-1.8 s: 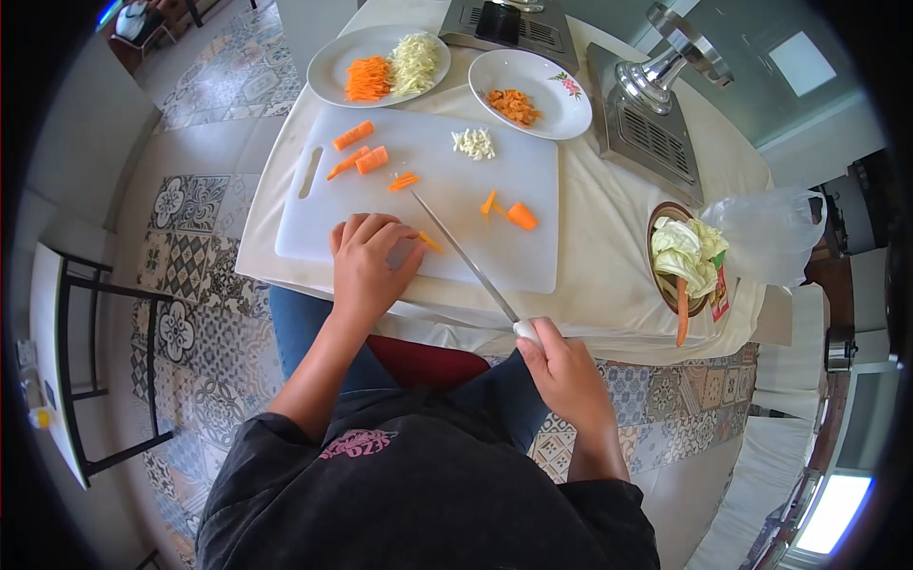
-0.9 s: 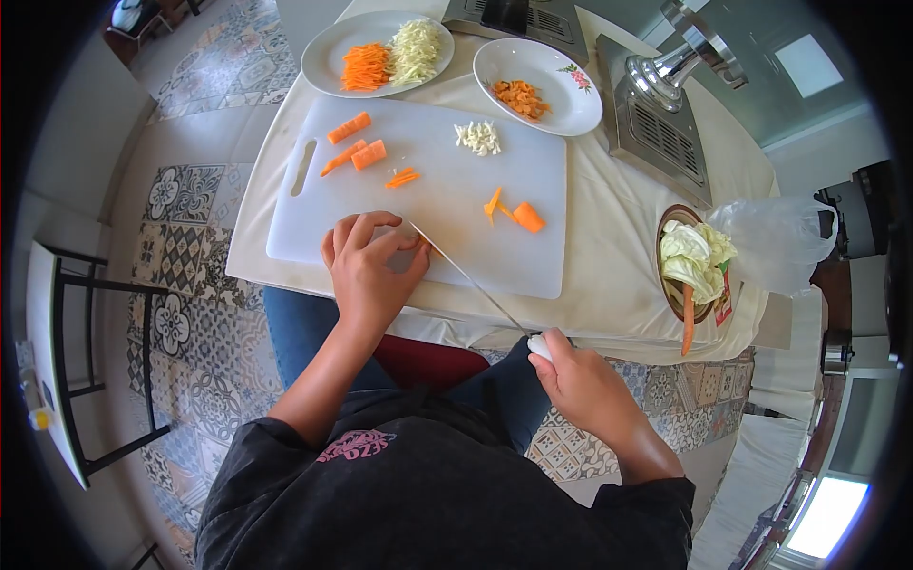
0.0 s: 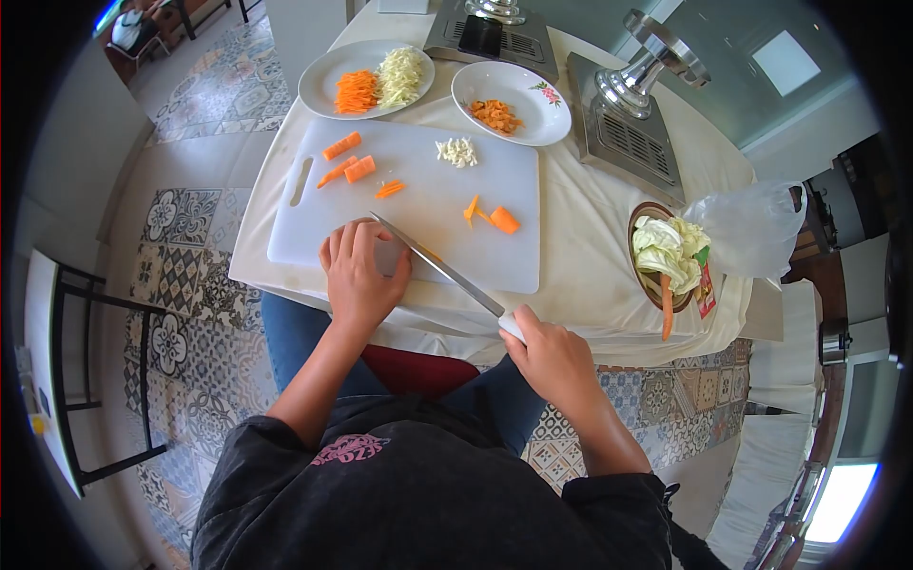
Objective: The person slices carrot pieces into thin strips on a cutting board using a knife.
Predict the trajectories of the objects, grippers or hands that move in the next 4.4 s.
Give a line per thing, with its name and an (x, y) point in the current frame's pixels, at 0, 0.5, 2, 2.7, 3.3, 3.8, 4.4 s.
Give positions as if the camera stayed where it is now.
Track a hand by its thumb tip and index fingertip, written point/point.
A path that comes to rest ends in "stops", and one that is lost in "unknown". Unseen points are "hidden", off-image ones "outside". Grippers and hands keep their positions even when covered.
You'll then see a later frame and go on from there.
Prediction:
long knife with white handle: (459, 282) (463, 284) (478, 294) (454, 278) (463, 277) (462, 276) (466, 290)
left hand: (396, 256)/(392, 233) (400, 265)/(421, 242) (403, 253)/(400, 233) (396, 261)/(396, 220) (401, 262)/(412, 242) (399, 268)/(411, 241) (399, 258)/(414, 220)

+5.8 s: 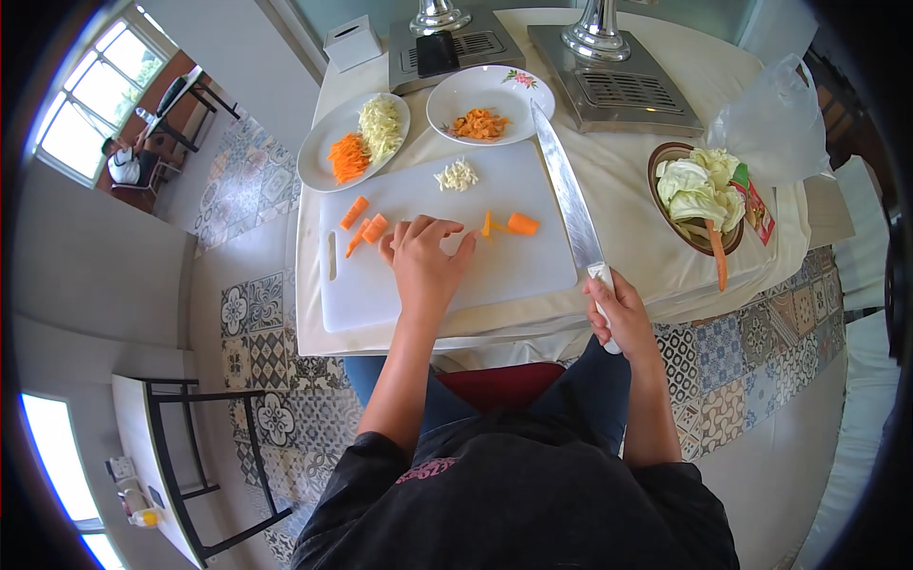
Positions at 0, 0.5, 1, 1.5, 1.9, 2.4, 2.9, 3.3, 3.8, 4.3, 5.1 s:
long knife with white handle: (578, 228) (579, 231) (556, 238) (508, 292) (491, 304) (495, 307) (491, 304) (484, 301) stops
thin carrot slice: (486, 222) (466, 253) (444, 288) stops
left hand: (469, 236)/(456, 233) (474, 232)/(470, 230) (432, 294)/(432, 287) (437, 302)/(434, 292) (440, 301)/(439, 289) (439, 305)/(434, 281) (435, 306)/(421, 264) (431, 311)/(419, 280) (438, 312)/(438, 293) (425, 305)/(413, 271) (423, 299)/(415, 272)
right hand: (592, 279)/(584, 291) (590, 278)/(584, 290) (576, 290)/(578, 300) (558, 335)/(571, 328) (539, 346)/(557, 333) (546, 352)/(565, 339) (542, 343)/(560, 329) (534, 341)/(553, 331) stops

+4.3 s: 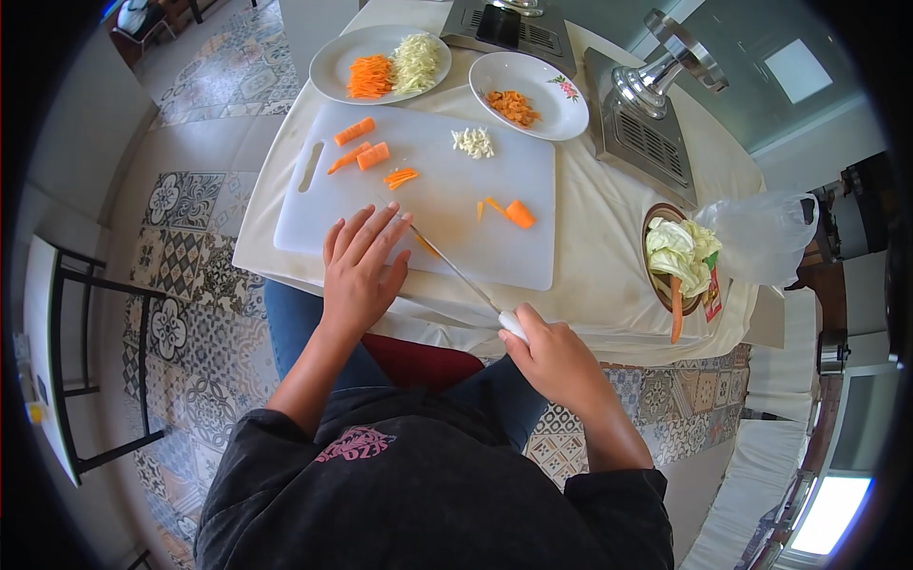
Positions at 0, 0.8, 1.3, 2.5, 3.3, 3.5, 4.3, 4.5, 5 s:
long knife with white handle: (465, 279) (456, 275) (454, 269) (459, 276) (551, 239) (580, 239) (582, 230) stops
thin carrot slice: (427, 247) (427, 247) (427, 247) hidden (429, 239) (428, 223) (403, 181) hidden hidden
left hand: (398, 256)/(405, 216) (398, 249)/(405, 217) (391, 264)/(395, 233) (412, 256)/(422, 236) (412, 244)/(419, 226) (413, 229)/(410, 222) (400, 191)/(394, 167) (447, 209)/(450, 193) (469, 219)/(476, 209)
right hand: (504, 334)/(523, 328) (499, 335)/(516, 327) (490, 330)/(510, 329) (503, 332)/(518, 322) (557, 316)/(561, 319) (565, 294)/(564, 299) (567, 280)/(563, 289) stops

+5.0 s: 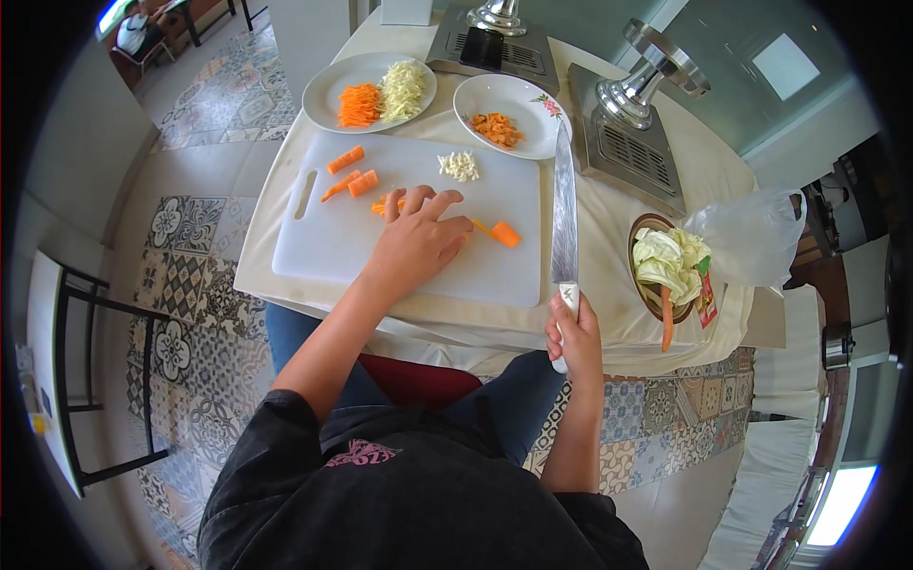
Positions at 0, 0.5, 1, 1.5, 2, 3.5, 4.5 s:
long knife with white handle: (565, 244) (563, 244) (474, 289) (459, 308) (449, 296) (532, 276) (537, 284)
small carrot sliver: (465, 232) (429, 249) (416, 257) (415, 261) (412, 260) hidden hidden
narrow carrot slice: (482, 227) (482, 227) (482, 227) (482, 227) (482, 227) (482, 227) (443, 262)
left hand: (455, 240)/(462, 231) (420, 247)/(426, 246) (389, 260)/(392, 252) (403, 274)/(409, 257) (402, 276)/(404, 261) (385, 215)/(385, 198) (428, 262)/(431, 258)
right hand: (553, 295)/(549, 304) (552, 295)/(550, 304) (506, 351)/(519, 349) (496, 372)/(514, 369) (480, 354)/(498, 345) (544, 348)/(548, 348) (548, 353)/(553, 352)

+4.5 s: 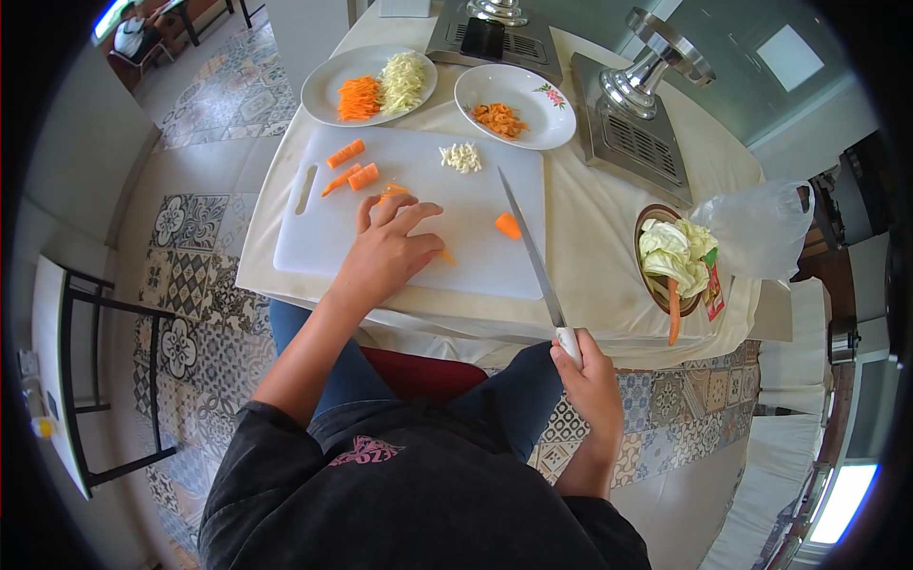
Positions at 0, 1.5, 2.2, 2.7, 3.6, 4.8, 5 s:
long knife with white handle: (542, 276) (452, 289) (459, 286) (457, 291) (569, 237) (583, 227) (584, 231)
narrow carrot slice: (445, 255) (411, 253) (407, 257) hidden hidden hidden hidden
left hand: (430, 255)/(434, 251) (403, 265)/(406, 256) (399, 267)/(400, 255) (396, 272)/(418, 248) (387, 215)/(384, 207) (390, 206)/(389, 189) (397, 200)/(392, 185)
right hand: (554, 347)/(558, 346) (496, 346)/(511, 339) (501, 348)/(516, 337) (505, 347)/(514, 334) (559, 302)/(557, 301) (567, 275)/(562, 278) (567, 274)/(563, 278)

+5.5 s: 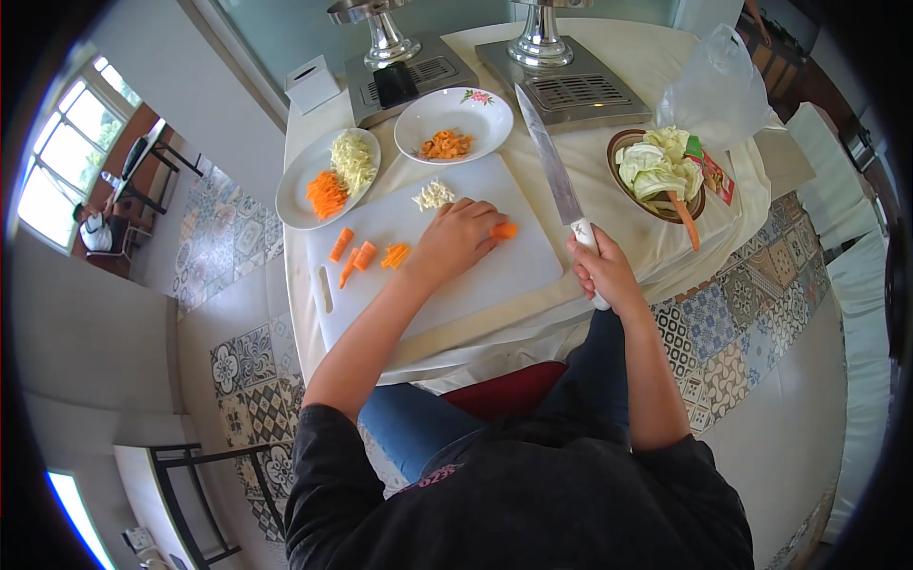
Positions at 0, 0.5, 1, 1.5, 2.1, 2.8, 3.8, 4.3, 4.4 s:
long knife with white handle: (565, 197) (555, 225) (519, 284) (499, 298) (499, 296) (493, 290) (529, 287) (512, 289) (498, 297)
tapered carrot chunk: (505, 231) (463, 262) (468, 263) (468, 263) (468, 263) (468, 263) (460, 275) stops
left hand: (494, 242)/(502, 224) (442, 268)/(463, 252) (437, 228)/(448, 199) (453, 235)/(467, 213) (460, 235)/(469, 213) (450, 240)/(455, 210) (446, 282)/(457, 261) (437, 232)/(443, 212) (448, 230)/(453, 206)
right hand: (569, 240)/(568, 247) (569, 270)/(569, 279) (555, 343)/(570, 336) (533, 354)/(551, 349) (533, 354)/(552, 352) (535, 345)/(548, 337) (550, 327)/(566, 321) (543, 348)/(562, 346) (533, 356)/(553, 352)

